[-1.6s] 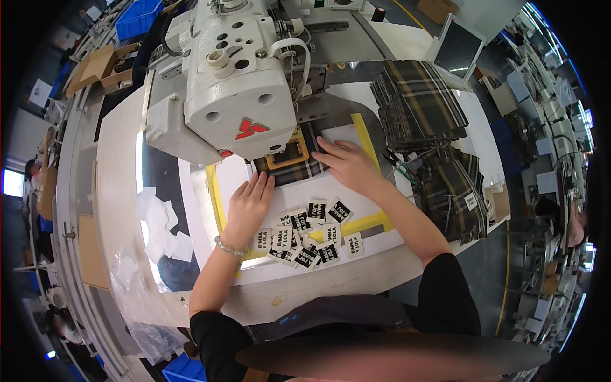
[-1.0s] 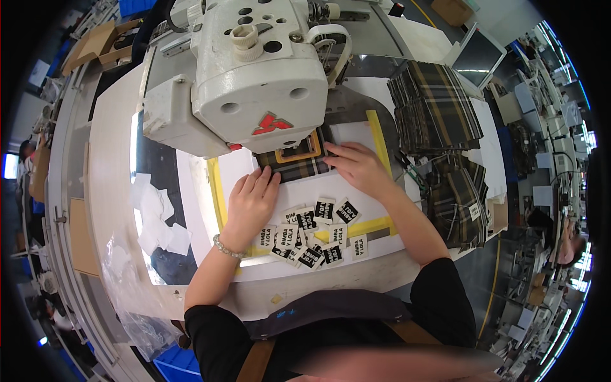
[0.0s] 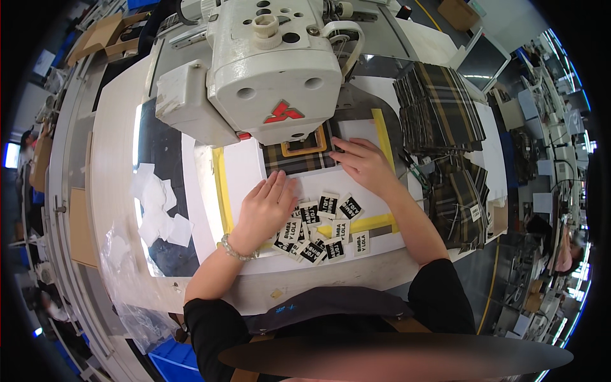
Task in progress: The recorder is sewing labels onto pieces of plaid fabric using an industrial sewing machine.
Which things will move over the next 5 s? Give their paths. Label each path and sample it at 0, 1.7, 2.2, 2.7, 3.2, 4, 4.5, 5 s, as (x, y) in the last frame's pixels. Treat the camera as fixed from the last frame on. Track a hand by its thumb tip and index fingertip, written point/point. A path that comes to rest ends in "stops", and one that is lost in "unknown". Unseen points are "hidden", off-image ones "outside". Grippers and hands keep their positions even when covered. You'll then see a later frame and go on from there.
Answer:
left hand: (292, 199)/(290, 180) (296, 199)/(294, 178) (295, 201)/(292, 178) (292, 202)/(291, 178) (290, 204)/(289, 180) (291, 203)/(290, 179) (290, 192)/(285, 167) (285, 160)/(268, 134)
right hand: (344, 163)/(335, 156) (345, 161)/(336, 153) (336, 169)/(329, 162) (340, 166)/(337, 160) (350, 175)/(347, 167) (343, 150)/(339, 139) stops

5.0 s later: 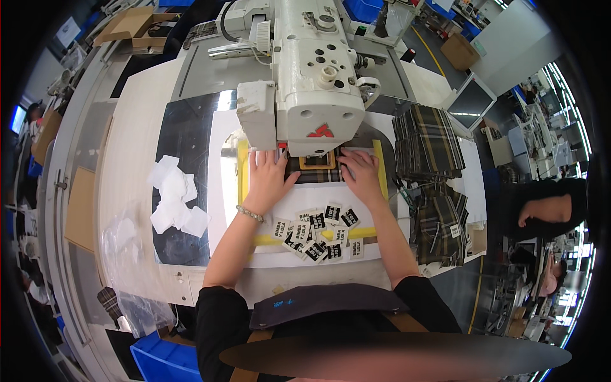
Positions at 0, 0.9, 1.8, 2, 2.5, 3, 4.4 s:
left hand: (297, 174)/(285, 150) (297, 188)/(298, 174) (297, 190)/(295, 171) (299, 190)/(294, 171) (336, 206)/(329, 177) (342, 203)/(326, 168) (291, 173)/(287, 155)

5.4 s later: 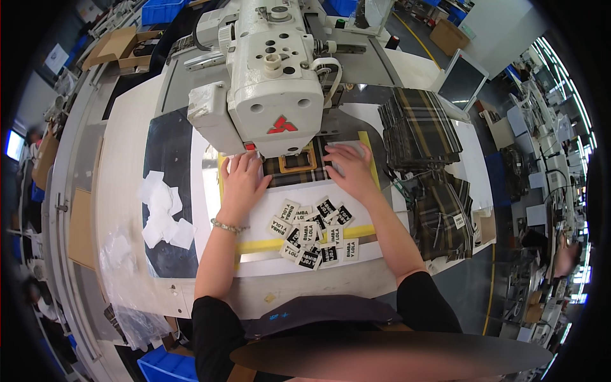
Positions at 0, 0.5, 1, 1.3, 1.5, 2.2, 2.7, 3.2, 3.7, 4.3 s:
white Bimba y Lola label: (351, 250) (351, 250) (351, 250) (355, 265) (356, 265) (345, 256) (323, 236) (328, 243) (299, 248) (313, 185)
left hand: (267, 178)/(260, 162) (266, 179)/(258, 161) (272, 219)/(258, 194) (296, 256)/(285, 228) (302, 262)/(299, 243) (346, 272)/(348, 257) (310, 233)/(294, 215) (316, 241)/(309, 224) (290, 245)/(286, 234) (279, 244)/(282, 232)
right hand: (328, 170)/(328, 162) (330, 174)/(328, 165) (351, 246)/(349, 232) (352, 241)/(352, 233) (349, 242)/(351, 236) (351, 234)/(353, 230) (338, 221)/(333, 210) (332, 243)/(337, 234) (304, 263)/(301, 250) (327, 199)/(313, 191)

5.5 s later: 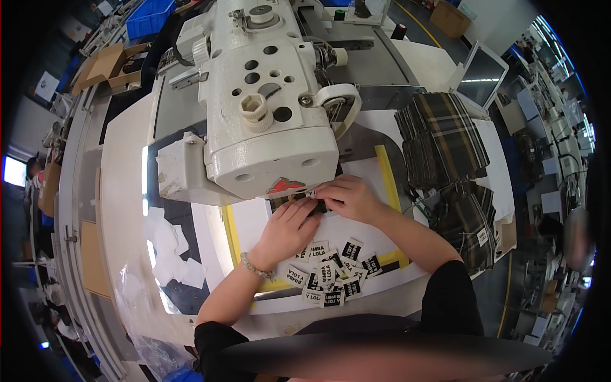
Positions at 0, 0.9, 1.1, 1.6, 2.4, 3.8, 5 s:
white Bimba y Lola label: (310, 194) (305, 187) (305, 187) (301, 191) (306, 189) (298, 194) (298, 191)
left hand: (314, 226)/(318, 217) (306, 223)/(309, 206) (306, 224)/(309, 207) (306, 224)/(310, 207) (311, 224)/(311, 201) (301, 225)/(277, 189) (301, 221)/(277, 188)
right hand: (325, 198)/(319, 195) (312, 203)/(304, 195) (314, 202)/(308, 196) (319, 205)/(310, 201) (318, 204)/(316, 201) (312, 209)/(304, 199) (313, 203)/(307, 196)

